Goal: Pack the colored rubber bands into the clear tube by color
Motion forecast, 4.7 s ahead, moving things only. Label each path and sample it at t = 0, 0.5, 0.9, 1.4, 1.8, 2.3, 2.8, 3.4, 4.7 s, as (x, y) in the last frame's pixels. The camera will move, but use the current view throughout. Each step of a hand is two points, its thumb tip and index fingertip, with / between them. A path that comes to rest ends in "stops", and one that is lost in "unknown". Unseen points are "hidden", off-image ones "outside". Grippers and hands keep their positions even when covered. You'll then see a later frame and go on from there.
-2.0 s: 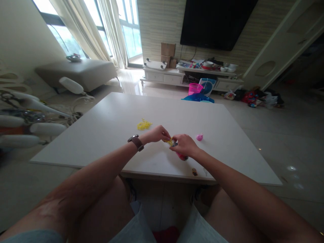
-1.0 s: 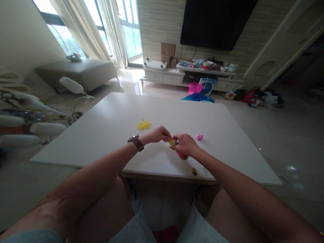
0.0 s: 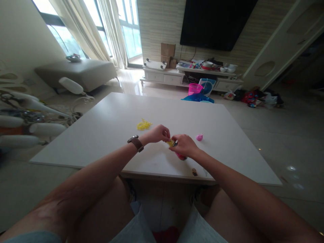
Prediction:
left hand: (170, 141)/(169, 140) (171, 140)/(169, 137) (171, 138)/(170, 136) (170, 139)/(171, 136) (172, 137)/(172, 136) (176, 141)/(179, 136) (171, 136)/(173, 132) (175, 140)/(178, 133) (170, 129)/(170, 129)
right hand: (171, 147)/(172, 143) (171, 147)/(172, 142) (171, 146)/(173, 142) (171, 146)/(173, 142) (172, 145)/(173, 140) (171, 143)/(174, 141) stops

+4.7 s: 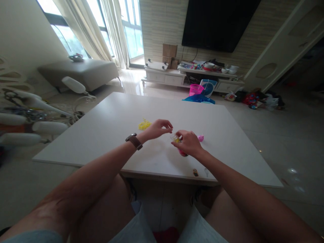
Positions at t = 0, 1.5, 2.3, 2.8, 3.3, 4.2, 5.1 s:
bunch of yellow rubber bands: (144, 126) (145, 125) (146, 124) (158, 126) (169, 138) (173, 141) (173, 141)
left hand: (171, 129)/(171, 129) (143, 126)/(143, 123) (145, 125)/(145, 124) (158, 129)/(158, 128) (167, 139)/(168, 138) (170, 141)/(171, 140) (171, 139)/(172, 138)

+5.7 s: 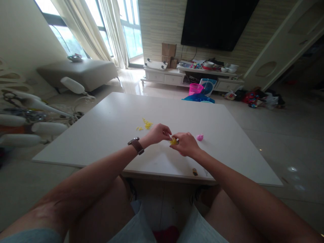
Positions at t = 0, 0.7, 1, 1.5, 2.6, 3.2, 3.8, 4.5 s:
bunch of yellow rubber bands: (148, 126) (148, 126) (148, 126) (148, 126) (149, 126) (164, 131) (171, 137) (173, 138)
left hand: (172, 140)/(171, 136) (176, 142)/(178, 135) (178, 144)/(181, 137) (171, 134)/(172, 129) (150, 128)/(149, 127) (164, 133)/(164, 133) (170, 138)/(169, 137) (171, 139)/(172, 137)

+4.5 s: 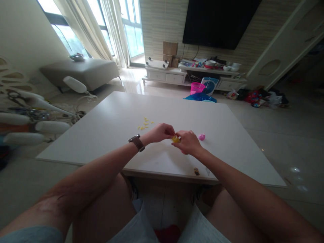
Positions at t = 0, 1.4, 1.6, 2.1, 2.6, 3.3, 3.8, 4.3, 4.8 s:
left hand: (173, 138)/(173, 136) (172, 135)/(173, 131) (165, 126)/(166, 124) (143, 131)/(140, 128) (144, 127)/(145, 127) (146, 124)/(147, 123) (150, 121)/(150, 122) (151, 121)/(151, 122) (147, 122)/(147, 121)

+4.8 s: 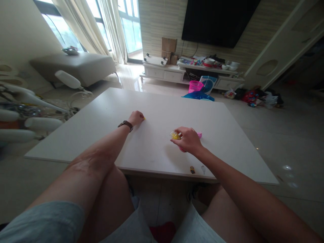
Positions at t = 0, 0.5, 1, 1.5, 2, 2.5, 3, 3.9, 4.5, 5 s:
clear tube with colored rubber bands: (178, 137) (178, 137) (177, 137) (173, 137) (175, 138) (175, 138) (175, 137) (176, 137) (171, 131) (166, 134)
bunch of yellow rubber bands: (144, 119) (145, 121) (149, 119) (168, 133) (171, 135) (171, 136) hidden hidden hidden hidden
left hand: (143, 119)/(144, 119) (144, 120)/(145, 120) (150, 121)/(148, 119) (167, 134)/(166, 133) (170, 135)/(169, 134) (169, 135)/(168, 133) (169, 134)/(172, 132) (170, 133)/(171, 127) (169, 136)/(171, 125) (171, 137)/(171, 130)
right hand: (172, 139)/(174, 133) (172, 139)/(174, 133) (171, 140)/(173, 134) (168, 140)/(170, 135) (169, 140)/(171, 136) (169, 140)/(171, 135) (169, 139)/(171, 136) (169, 136)/(172, 131) (170, 133)/(174, 128) (170, 132)/(173, 128)

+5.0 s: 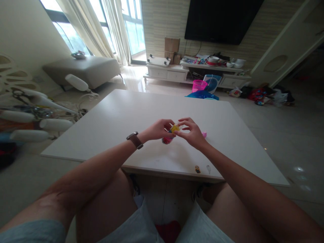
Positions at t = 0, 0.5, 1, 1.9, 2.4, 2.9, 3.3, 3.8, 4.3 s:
clear tube with colored rubber bands: (171, 134) (173, 136) (172, 135) (169, 127) (169, 127) (168, 128) (169, 132) stops
bunch of pink rubber bands: (205, 135) (205, 135) (205, 135) (203, 135) (203, 137) (197, 130) (188, 122) (183, 125) (183, 126)
left hand: (175, 136)/(176, 129) (178, 139)/(180, 133) (176, 139)/(178, 132) (170, 125)/(176, 122) (169, 124)/(175, 121) (170, 124)/(175, 123) (178, 132)/(177, 130) (178, 135)/(176, 130) (178, 134)/(178, 133)
right hand: (174, 131)/(177, 128) (177, 133)/(177, 133) (178, 130)/(176, 132) (203, 136)/(201, 132) (205, 137)/(202, 134) (200, 130)/(197, 129) (191, 121)/(191, 119) (185, 125)/(185, 123) (183, 130)/(182, 122)

